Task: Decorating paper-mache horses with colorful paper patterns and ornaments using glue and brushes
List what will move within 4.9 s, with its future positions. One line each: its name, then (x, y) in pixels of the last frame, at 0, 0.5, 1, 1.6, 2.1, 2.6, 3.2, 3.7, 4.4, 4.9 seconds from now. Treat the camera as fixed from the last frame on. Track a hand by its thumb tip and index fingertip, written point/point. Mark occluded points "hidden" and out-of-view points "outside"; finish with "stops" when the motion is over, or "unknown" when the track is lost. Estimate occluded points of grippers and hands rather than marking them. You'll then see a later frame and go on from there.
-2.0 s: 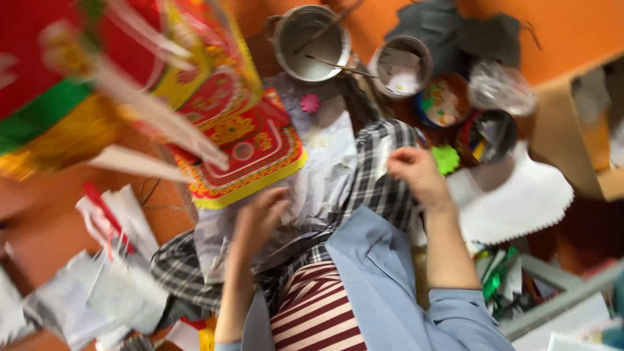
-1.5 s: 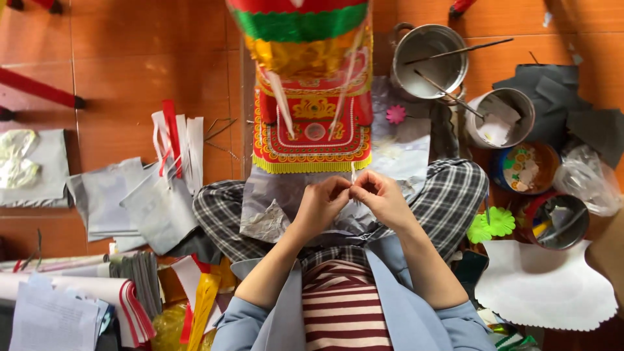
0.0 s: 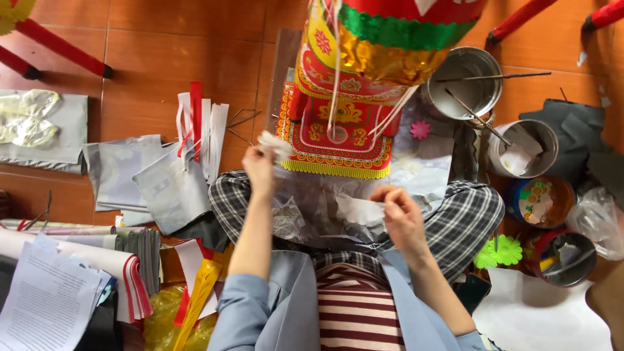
large white paper flower: (359, 209) (365, 181) (346, 166) (345, 160) (340, 152) (339, 151) (339, 156) (330, 151) (319, 161) (324, 164)
small white paper flower: (274, 147) (255, 149) stops
thin glue brush: (478, 117) (478, 117) (478, 117) (429, 109) (429, 109) (367, 178) (365, 179) (415, 171) (462, 98) (462, 98)
left hand: (271, 149)/(270, 149) (347, 189)/(352, 158) (347, 155)/(346, 152) (346, 148)/(345, 151) (331, 142)/(336, 141) (329, 149)/(336, 152) (326, 153)/(333, 153) (317, 147)/(325, 146) (306, 154)/(316, 154) (315, 159)/(325, 151)
right hand: (388, 203)/(388, 207) (387, 177)/(381, 176) (412, 153)/(411, 145) (427, 140)/(432, 126) (430, 134)/(417, 135) (391, 204)/(381, 192) (386, 200)/(381, 190) (417, 187)/(413, 177) (413, 124)/(420, 127) (423, 133)/(421, 133)

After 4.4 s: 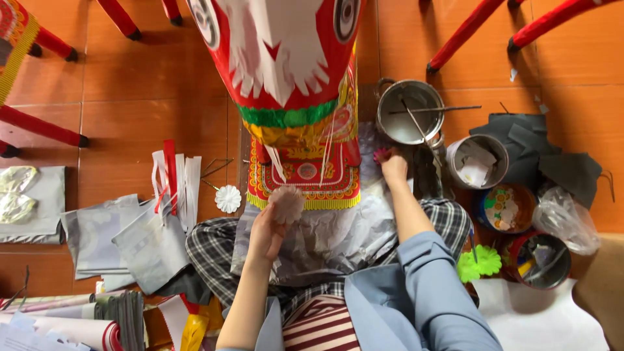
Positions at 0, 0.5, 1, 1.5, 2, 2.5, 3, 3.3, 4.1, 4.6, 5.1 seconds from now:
large white paper flower: (287, 204) (295, 204) (299, 204) (304, 204) (310, 204) (327, 187) (329, 193) (325, 195) (332, 199) (326, 199) (323, 198)
pink paper flower: (381, 155) (382, 156) (385, 156) (393, 166) (391, 161) (323, 209) (327, 203) (323, 205) (331, 206) (328, 206) (323, 197)
left hand: (273, 199)/(283, 198) (285, 201)/(295, 192) unknown
right hand: (377, 154)/(384, 156) (389, 160)/(387, 161) (385, 164)/(381, 167) (396, 168)/(395, 151) (393, 163)/(401, 145) (329, 208)/(329, 205) (330, 198)/(339, 181) (330, 203)/(328, 205) (331, 203)/(336, 181) (335, 197)/(335, 187) (326, 208)/(325, 202)

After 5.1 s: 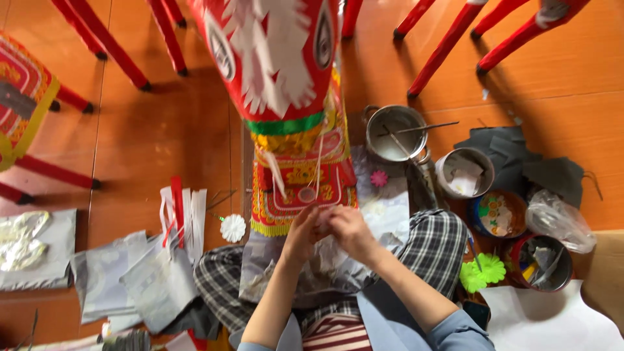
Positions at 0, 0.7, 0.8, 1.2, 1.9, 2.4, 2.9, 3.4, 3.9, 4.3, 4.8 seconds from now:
large white paper flower: (325, 218) (316, 205) (314, 207) (309, 205) (310, 203) (317, 203) (332, 206) (357, 230) (333, 192) (316, 160) (295, 140)
pink paper flower: (325, 216) (317, 207) (316, 208) (310, 206) (310, 203) (317, 203) (331, 204) (356, 244) (325, 205) (310, 172) (292, 149)
thin glue brush: (401, 145) (379, 156) (375, 157) (382, 164) (349, 226) (360, 225) (402, 159) (407, 156) stops
left hand: (315, 211)/(314, 205) (307, 206)/(309, 206) (305, 207)/(307, 208) (307, 198)/(309, 205) (298, 204)/(306, 199) (302, 205)/(310, 201) (313, 202)/(322, 202) (342, 220)/(355, 218) (315, 218)/(318, 203) (307, 176)/(304, 176) (293, 160)/(290, 160)
right hand: (329, 227)/(327, 221) (380, 183)/(384, 169) (377, 184)/(379, 171) (394, 189)/(389, 181) (375, 241)/(367, 235) (382, 241)/(376, 233) (421, 177)/(419, 167) (375, 238)/(351, 245) (322, 223)/(322, 211) (303, 206)/(303, 155) (300, 149)/(307, 141)

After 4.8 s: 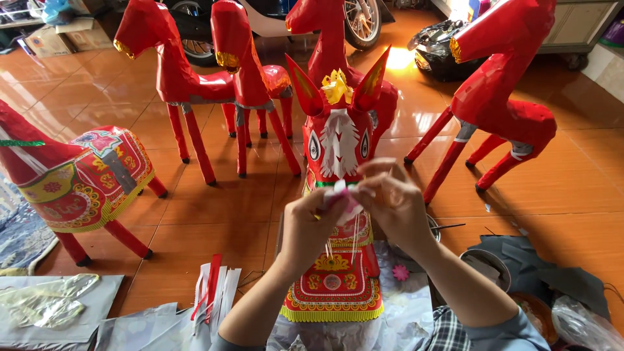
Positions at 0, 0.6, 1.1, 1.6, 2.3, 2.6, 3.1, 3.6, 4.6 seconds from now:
decorated red paper horse: (338, 161) (338, 161) (338, 161) (338, 161) (338, 161) (338, 161) (338, 161) (333, 182) (549, 156)
large white paper flower: (343, 198) (333, 113) (340, 111) (343, 113) (341, 116) (340, 117) (340, 117) (340, 117) hidden
pink paper flower: (343, 200) (333, 114) (339, 112) (342, 117) (341, 119) (339, 119) (339, 119) (339, 119) hidden
left hand: (346, 200)/(344, 201) (339, 121)/(289, 89) (342, 117)/(299, 86) (342, 114)/(308, 86) (332, 120)/(304, 89) (325, 133)/(295, 97) (300, 160)/(273, 132) (309, 269)/(296, 250) (404, 323)/(410, 316)
right hand: (352, 193)/(355, 190) (344, 107)/(352, 110) (349, 111)/(395, 74) (349, 115)/(387, 76) (370, 127)/(353, 108) (375, 159)/(364, 138) (395, 166)/(387, 155) (362, 265)/(365, 246) (522, 251)/(526, 247)

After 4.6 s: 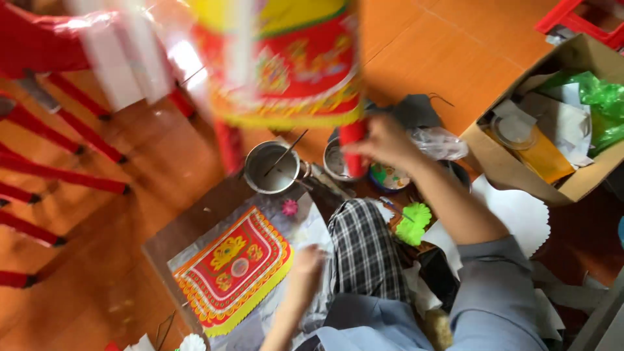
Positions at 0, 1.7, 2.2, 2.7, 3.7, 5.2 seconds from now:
decorated red paper horse: (273, 59) outside (434, 33) stops
plain red paper horse: outside outside outside outside (78, 257) (139, 218)
right hand: (343, 150)/(346, 139) (444, 102)/(448, 101) (278, 73)/(283, 73) (217, 64)/(214, 44) (129, 321)/(128, 291) (242, 226)/(248, 210)

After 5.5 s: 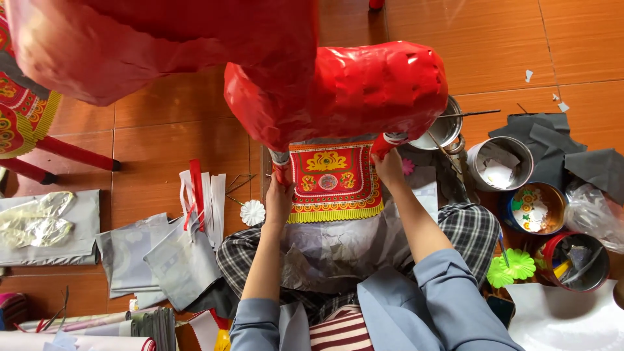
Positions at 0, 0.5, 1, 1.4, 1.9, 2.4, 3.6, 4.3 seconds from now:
plain red paper horse: (312, 83) (295, 91) (290, 99) (292, 119) (317, 91) (318, 71) (314, 53) (313, 52)
thin glue brush: (444, 152) (444, 152) hidden hidden hidden (431, 135) (356, 90) (331, 64)
left hand: (295, 184)/(282, 176) (289, 192)/(279, 187) (286, 192)/(279, 185) (289, 194)/(282, 189) (297, 184)/(282, 171) (298, 179)/(277, 160) (295, 171)/(284, 165) (297, 174)/(282, 163)
right hand: (373, 153)/(383, 146) (360, 161)/(370, 156) (375, 98)/(376, 98) (372, 55)/(377, 48) (375, 159)/(376, 162) (417, 149)/(416, 146) (379, 157)/(376, 139) (345, 129)/(348, 115)

